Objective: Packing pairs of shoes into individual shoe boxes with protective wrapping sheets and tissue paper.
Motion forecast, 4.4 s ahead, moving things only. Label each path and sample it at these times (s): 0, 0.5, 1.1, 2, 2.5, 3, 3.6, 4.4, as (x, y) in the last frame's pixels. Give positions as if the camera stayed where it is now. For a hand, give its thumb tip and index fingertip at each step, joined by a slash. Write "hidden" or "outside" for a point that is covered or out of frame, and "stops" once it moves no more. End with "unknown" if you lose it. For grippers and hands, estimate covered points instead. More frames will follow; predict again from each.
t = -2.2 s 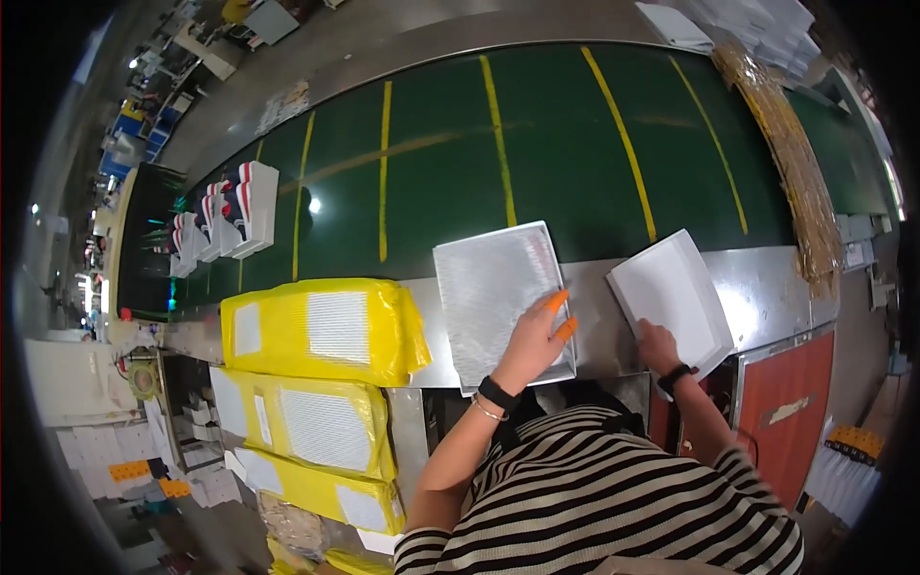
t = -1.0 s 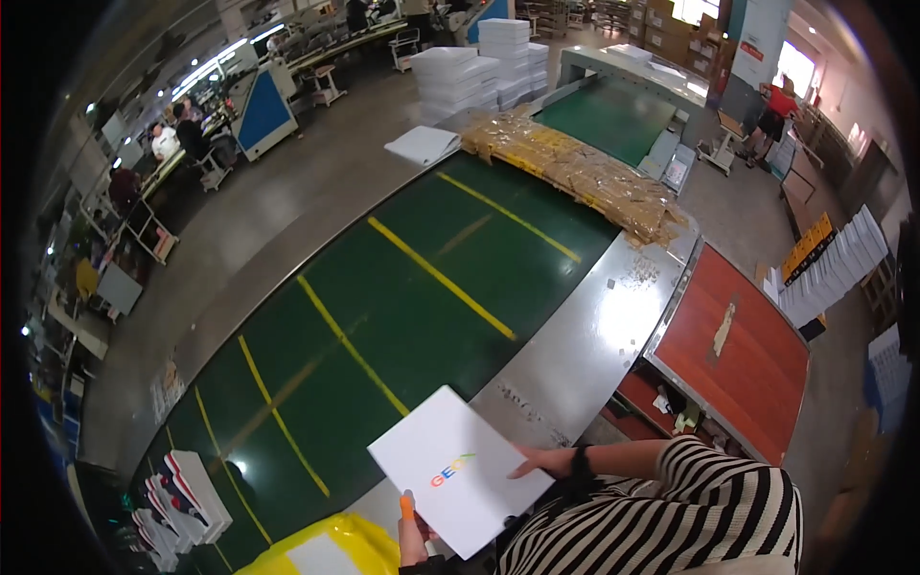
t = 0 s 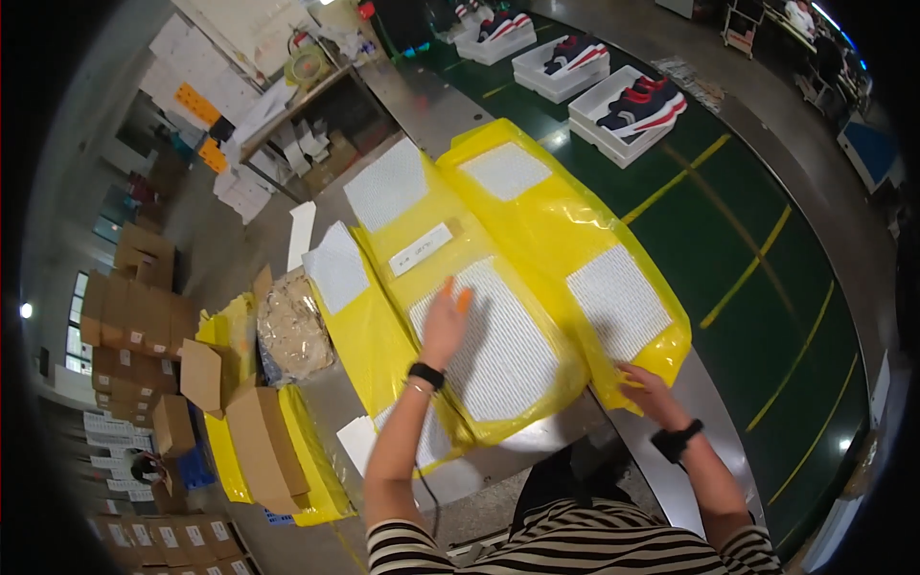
white shoe box base: (618, 121) (618, 121) (618, 121) (618, 121) (618, 121) (618, 121) (675, 176) (744, 409)
navy and red sneaker: (640, 98) (640, 98) (640, 98) (640, 98) (640, 98) (640, 98) (694, 139) (782, 405)
navy and red sneaker: (645, 115) (645, 115) (645, 115) (645, 115) (645, 115) (645, 115) (707, 176) (767, 446)
left hand: (471, 295)/(454, 281) (460, 250)/(443, 250) (458, 245)/(450, 245) (441, 253)/(433, 268) (636, 395)/(626, 404) (684, 246)/(675, 230) (707, 251)/(715, 232) (703, 473)/(703, 471)
right hand: (621, 392)/(622, 368) (523, 399)/(515, 353) (521, 394)/(518, 352) (536, 384)/(528, 347) (689, 464)/(704, 440) (704, 481)/(718, 470) (731, 439)/(740, 425) (784, 453)/(792, 438)

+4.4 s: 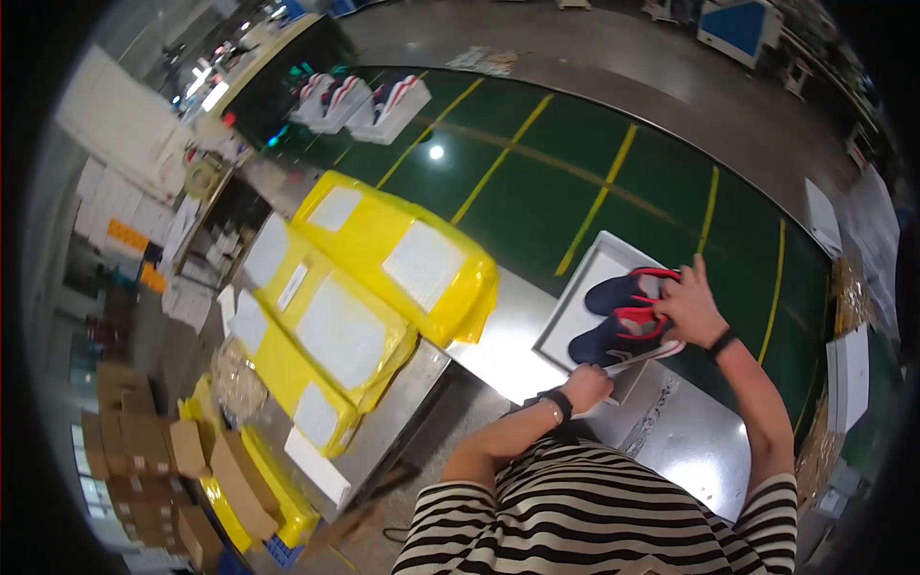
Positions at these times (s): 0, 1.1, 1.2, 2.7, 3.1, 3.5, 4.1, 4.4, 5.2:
white shoe box base: (604, 316) (594, 328) (594, 331) (583, 325) (584, 323) (579, 323) (576, 322) (612, 332) (567, 343)
white GEOX box lid: hidden hidden hidden hidden hidden hidden hidden (637, 376) (680, 413)
navy and red sneaker: (630, 292) (751, 286) (751, 286) (852, 447) (824, 365) (850, 383) (762, 471) stops
navy and red sneaker: (622, 336) (731, 447) stops
left hand: (601, 393)/(599, 391) (568, 404)/(574, 403) (566, 407)/(573, 405) (562, 413)/(569, 404) (559, 413)/(569, 402) (553, 423)/(559, 410) (553, 409)/(564, 399) (596, 421)/(593, 416) (569, 424)/(573, 407)
right hand: (669, 337)/(665, 318) (720, 384)/(736, 373) (716, 365)/(731, 354) (841, 452)/(836, 459) (811, 398)/(813, 407) (842, 392)/(843, 400) (739, 499)/(746, 504) (651, 437)/(680, 401) (691, 477)/(709, 446)

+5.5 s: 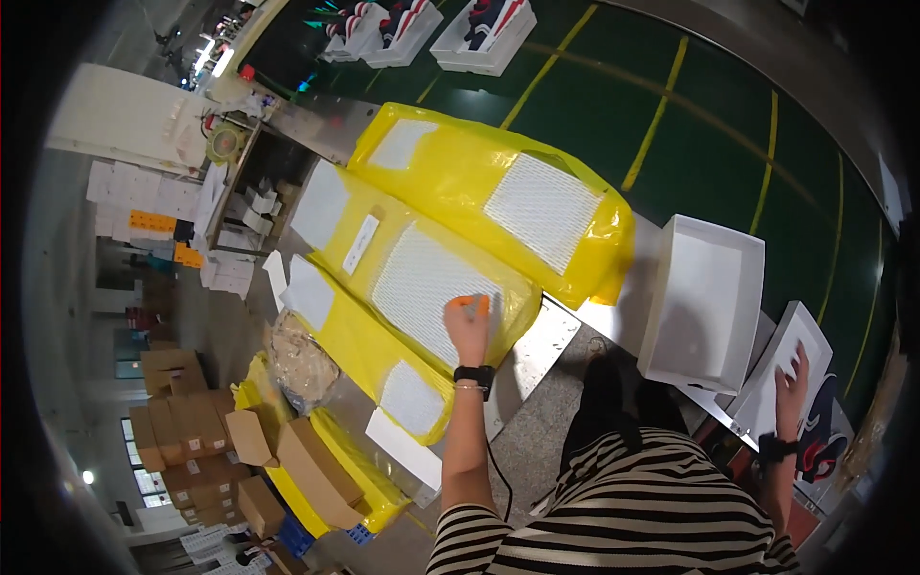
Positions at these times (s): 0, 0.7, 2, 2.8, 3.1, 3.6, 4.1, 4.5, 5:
navy and red sneaker: (831, 451) hidden (844, 448) (738, 333) (681, 301) (690, 293) hidden hidden hidden
navy and red sneaker: (816, 427) (816, 427) (816, 427) (816, 427) (816, 427) (816, 427) (816, 427) (805, 432) (784, 350)
white tissue sheet: (436, 287) (491, 313) (681, 322) (719, 333) (674, 296) (735, 299) (751, 303) (741, 306) (775, 298)
left hand: (483, 300)/(473, 302) (532, 385)/(539, 379) (507, 267)/(492, 260) (527, 285)/(512, 283) (522, 288)/(543, 286) (670, 377)/(661, 322) (713, 347)/(717, 289) (706, 347)/(703, 318) (778, 394)/(789, 386)
right hand: (780, 372)/(799, 344) (643, 386)/(634, 363) (835, 430)/(850, 436) (734, 367)/(749, 330) (676, 333)/(688, 304) (739, 282)/(745, 251) (781, 279)/(787, 272) (784, 471)/(796, 467) (805, 402)/(814, 381)

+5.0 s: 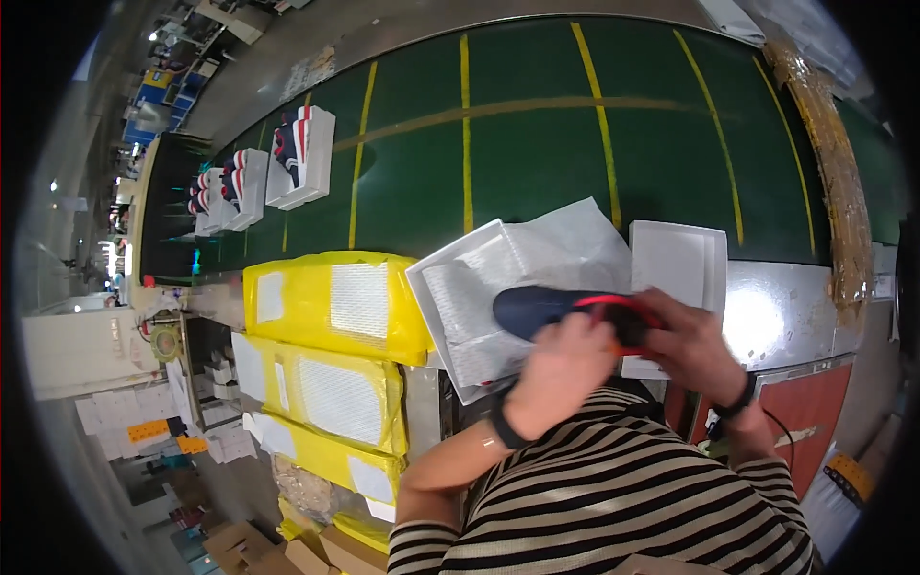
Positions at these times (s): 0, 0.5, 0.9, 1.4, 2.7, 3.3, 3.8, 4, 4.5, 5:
white shoe box base: (474, 309) (474, 309) (474, 309) (474, 309) (471, 329) (528, 316) (850, 179) hidden hidden hidden
white GEOX box lid: (677, 280) (677, 280) (677, 280) (677, 280) (470, 313) (529, 289) (868, 176) (871, 187) hidden hidden
navy and red sneaker: (575, 318) (507, 292) (513, 289) hidden hidden hidden hidden hidden hidden hidden
white tissue sheet: (525, 280) (555, 279) (530, 283) (492, 321) hidden hidden hidden hidden hidden hidden
left hand: (595, 363)/(604, 349) (496, 290)/(492, 288) (499, 297)/(493, 292) (472, 300)/(471, 294) (450, 354)/(443, 348) (443, 324)/(480, 332) (482, 321)/(491, 315) (427, 362)/(434, 360) (414, 350)/(417, 353) (398, 349)/(403, 342)
right hand: (648, 348)/(637, 327) (597, 315)/(581, 328) (550, 361)/(548, 347) (508, 315)/(485, 287) (525, 297)/(524, 277) (595, 328)/(586, 307) (870, 221)/(853, 208) (745, 153)/(730, 150) (432, 317)/(439, 315) (412, 308)/(414, 310)

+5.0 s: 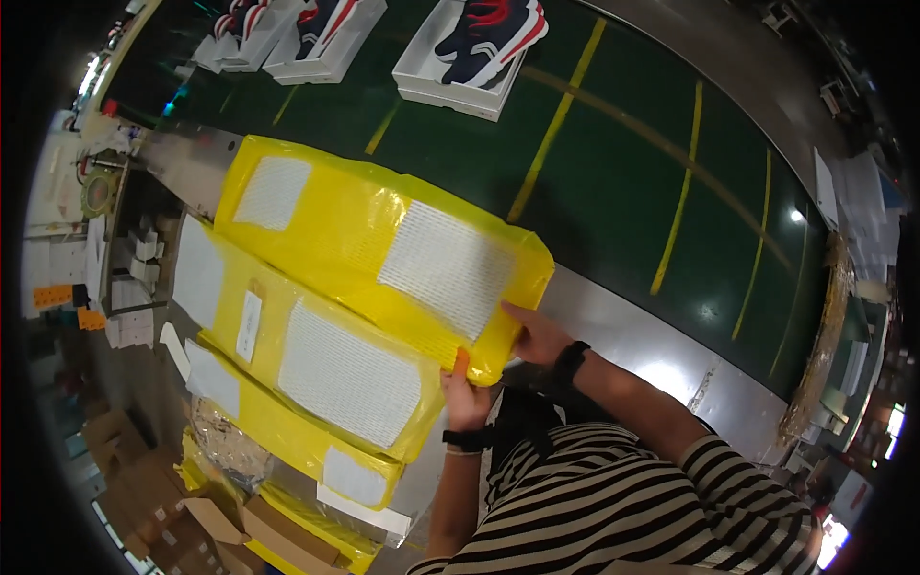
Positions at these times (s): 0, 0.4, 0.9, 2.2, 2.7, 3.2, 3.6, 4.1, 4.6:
yellow pack of wrapping sheets: (385, 247) (389, 246) (390, 251) (369, 265) (380, 261) (384, 250) (357, 245) stops
white shoe box base: (460, 65) (460, 65) (460, 65) (460, 65) (460, 65) (460, 65) (507, 55) (630, 207) (669, 362)
navy and red sneaker: (470, 26) (470, 26) (470, 26) (470, 26) (470, 26) (470, 26) (470, 26) (654, 173) (748, 383)
navy and red sneaker: (496, 43) (496, 43) (496, 43) (496, 43) (496, 43) (496, 43) (496, 43) (661, 221) (711, 399)
left hand: (466, 352)/(468, 341) (463, 357)/(467, 351) (439, 354)/(456, 343) (448, 360)/(456, 350) (454, 360)/(457, 356) (436, 366)/(436, 358) (495, 139)/(497, 107) (607, 304)/(616, 298) (624, 411)/(625, 408)
right hand: (505, 309)/(492, 306) (504, 303)/(490, 300) (525, 307)/(503, 299) (488, 290)/(466, 298) (519, 353)/(513, 361) (617, 256)/(624, 242) (725, 239)/(720, 233) (709, 273)/(713, 234) (731, 430)/(745, 411)

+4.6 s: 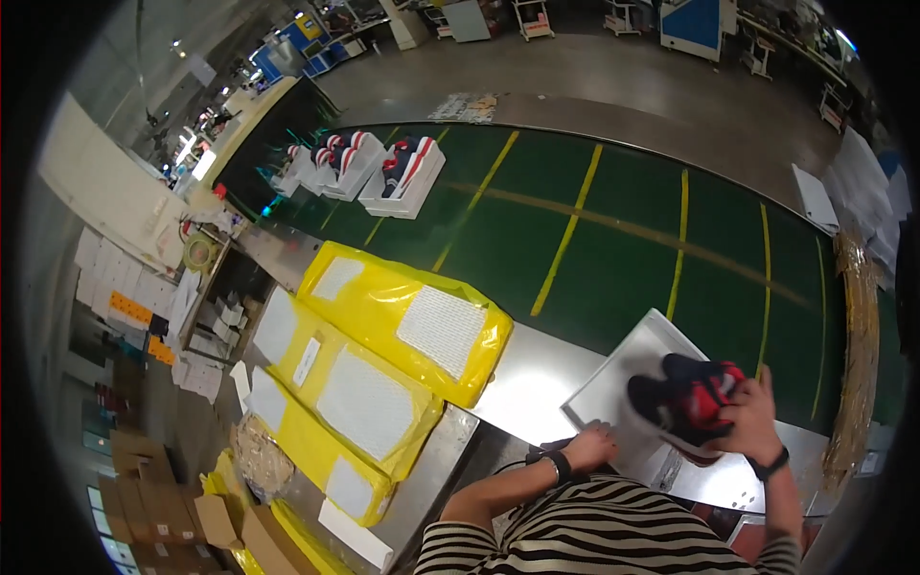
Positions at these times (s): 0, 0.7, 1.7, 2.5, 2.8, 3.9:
white shoe box base: (640, 395) (676, 390) (515, 366) (565, 376) stops
white GEOX box lid: hidden (737, 405) (638, 383) (674, 423) (575, 436) (575, 436)
navy and red sneaker: (701, 379) (772, 474) stops
navy and red sneaker: (676, 413) (759, 457) stops
left hand: (606, 453)/(607, 450) (654, 466)/(651, 462) (519, 448)/(521, 448) (386, 403)/(378, 403) (445, 458)/(451, 446) (426, 344)/(418, 343)
right hand: (714, 448)/(726, 422) (668, 481)/(709, 428) (655, 452)/(665, 446) (696, 430)/(703, 418) (464, 456)/(460, 446) (756, 412)/(768, 409)

